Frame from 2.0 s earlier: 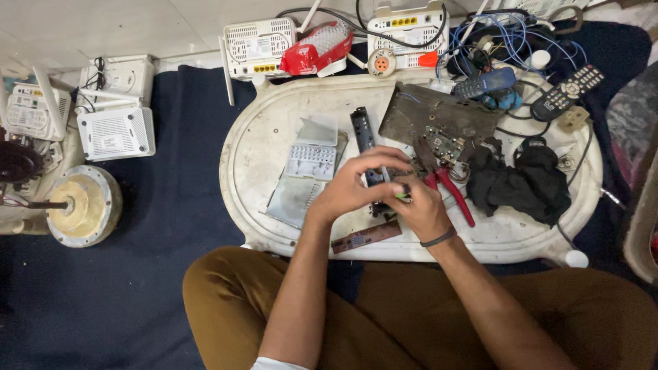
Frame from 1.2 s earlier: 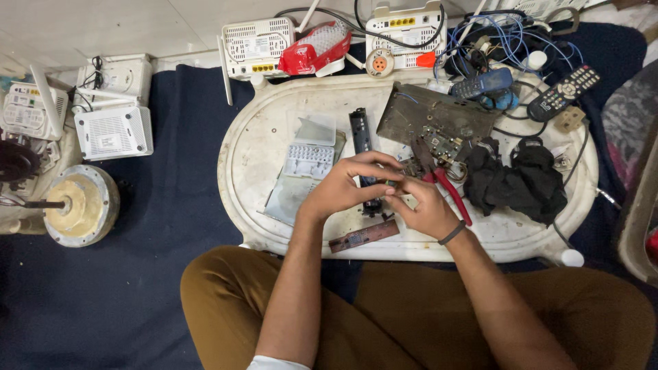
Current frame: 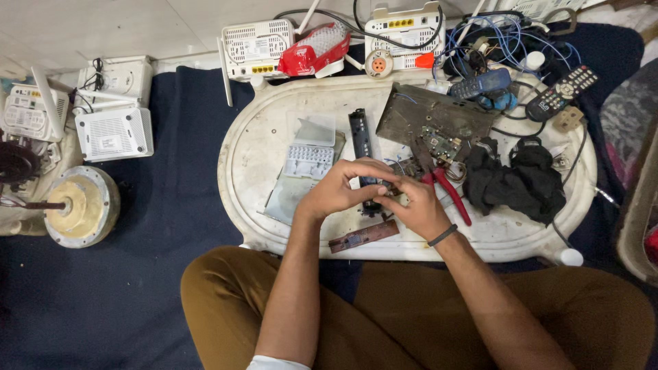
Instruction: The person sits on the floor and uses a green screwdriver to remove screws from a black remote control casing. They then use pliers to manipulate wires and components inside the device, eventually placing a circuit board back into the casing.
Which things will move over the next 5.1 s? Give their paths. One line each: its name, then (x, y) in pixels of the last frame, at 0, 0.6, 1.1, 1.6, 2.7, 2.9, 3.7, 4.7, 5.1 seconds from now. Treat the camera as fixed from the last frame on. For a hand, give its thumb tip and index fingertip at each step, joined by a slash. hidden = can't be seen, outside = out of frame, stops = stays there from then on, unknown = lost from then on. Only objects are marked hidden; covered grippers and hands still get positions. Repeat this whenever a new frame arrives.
long black plastic casing: (363, 151) (363, 151) (363, 151) (366, 169) stops
left hand: (383, 194)/(396, 181) (385, 197)/(391, 185) (354, 200)/(356, 193) (362, 214)/(363, 195) (364, 207)/(363, 201) stops
right hand: (378, 201)/(382, 184) (376, 207)/(380, 186) (379, 201)/(377, 188) (378, 200)/(377, 190) (376, 198)/(391, 192) (374, 198)/(400, 192) (378, 198)/(375, 180) (387, 197)/(382, 177) (382, 199)/(377, 180)

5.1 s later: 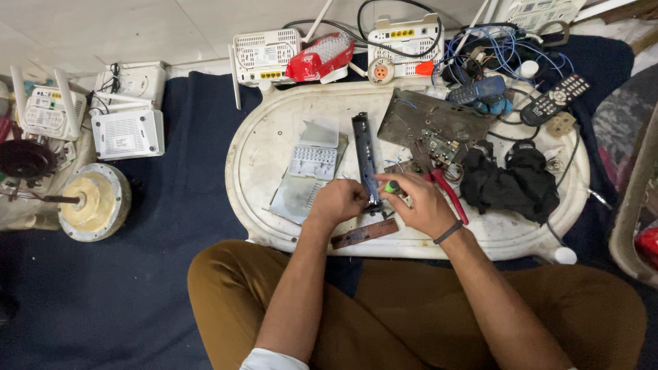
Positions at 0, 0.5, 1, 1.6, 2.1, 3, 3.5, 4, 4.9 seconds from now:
right hand: (383, 195)/(378, 177) (371, 198)/(395, 191) (375, 192)/(386, 181) (394, 191)/(384, 170) (384, 192)/(386, 181) (375, 188)/(399, 189) (400, 198)/(383, 179) (383, 197)/(376, 180) (368, 203)/(375, 181)

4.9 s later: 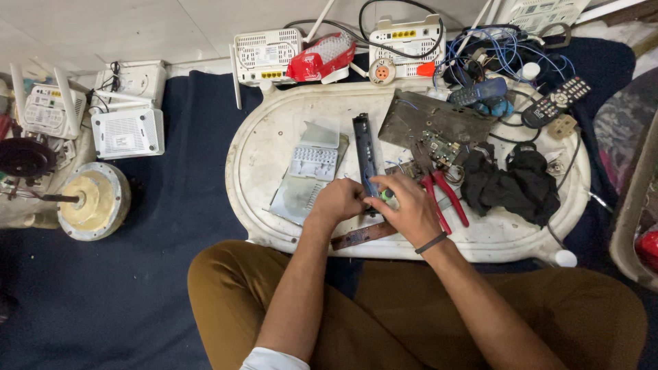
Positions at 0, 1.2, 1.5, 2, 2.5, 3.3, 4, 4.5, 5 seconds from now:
green screwdriver: (386, 195) (413, 175) (394, 184) (394, 184) (384, 188) (391, 188) (389, 190) (388, 187) (382, 194)
right hand: (368, 202)/(375, 180) (408, 178)/(409, 165) (390, 192)/(390, 176) (392, 191)/(388, 173) (384, 196)/(377, 177) (380, 193)/(402, 180) (374, 194)/(404, 185) (379, 192)/(382, 174) (384, 200)/(374, 184)

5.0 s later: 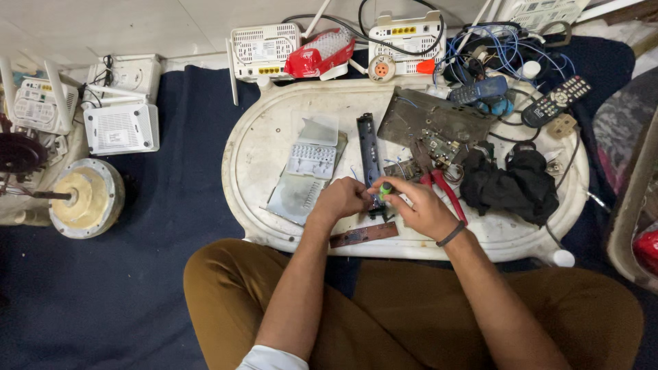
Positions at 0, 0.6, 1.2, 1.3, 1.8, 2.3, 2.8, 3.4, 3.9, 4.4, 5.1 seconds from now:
green screwdriver: (382, 192) (382, 189) (383, 185) (385, 182) (421, 169) (399, 195) (394, 201) (395, 205) (397, 201) (409, 189) (410, 184)
right hand: (385, 198)/(375, 182) (378, 196)/(385, 178) (378, 190)/(388, 176) (378, 187)/(392, 178) (415, 170)/(414, 162) (390, 205)/(389, 195) (386, 210)/(390, 204) (387, 214)/(385, 200) (388, 211)/(390, 203) (397, 196)/(399, 187) (400, 190)/(400, 183)

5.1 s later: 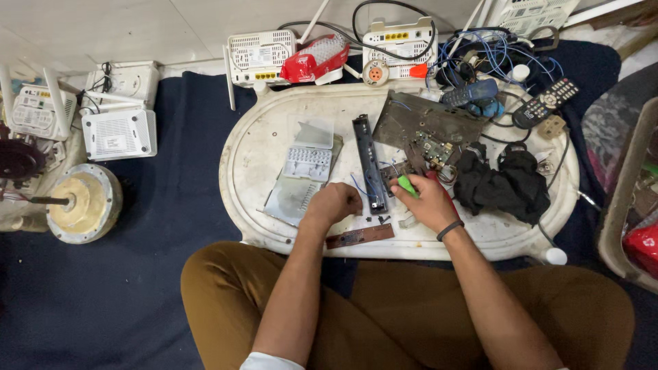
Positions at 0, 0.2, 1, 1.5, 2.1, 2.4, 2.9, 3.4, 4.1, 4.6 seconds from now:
green screwdriver: (405, 184) (406, 184) (406, 184) (419, 179) (420, 178) (420, 178) (420, 178) (417, 180) (420, 180) (407, 189)
left hand: (357, 208)/(357, 207) (355, 205)/(357, 204) (370, 215)/(376, 210) (375, 210)/(381, 205) (374, 200)/(378, 195) (373, 198)/(377, 192) (373, 199)/(377, 195) (373, 200)/(377, 195) (372, 206)/(380, 195) (365, 196)/(369, 187)
right hand: (395, 189)/(395, 184) (394, 189)/(395, 183) (394, 189)/(395, 183) (413, 172)/(400, 177) (431, 168)/(420, 172) (431, 169)/(421, 169) (427, 170)/(421, 171) (415, 174)/(414, 176) (422, 171)/(420, 172) (393, 190)/(401, 187)

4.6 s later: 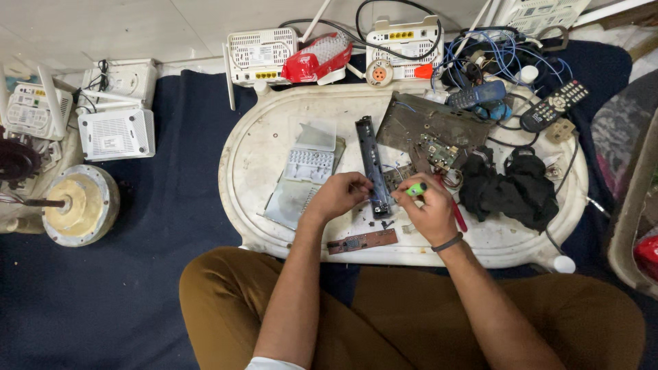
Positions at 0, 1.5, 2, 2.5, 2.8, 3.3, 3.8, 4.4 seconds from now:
green screwdriver: (409, 192) (391, 204) stops
left hand: (366, 198)/(370, 189) (371, 202)/(376, 193) (370, 200)/(375, 193) (372, 201)/(373, 193) (372, 202)/(373, 194) (372, 201)/(373, 194) (375, 210)/(376, 204) (376, 210)/(377, 204)
right hand: (395, 193)/(403, 190) (375, 210)/(387, 198) (375, 209)/(387, 199) (375, 209)/(388, 200) (375, 208)/(388, 199) (375, 208)/(387, 198) stops

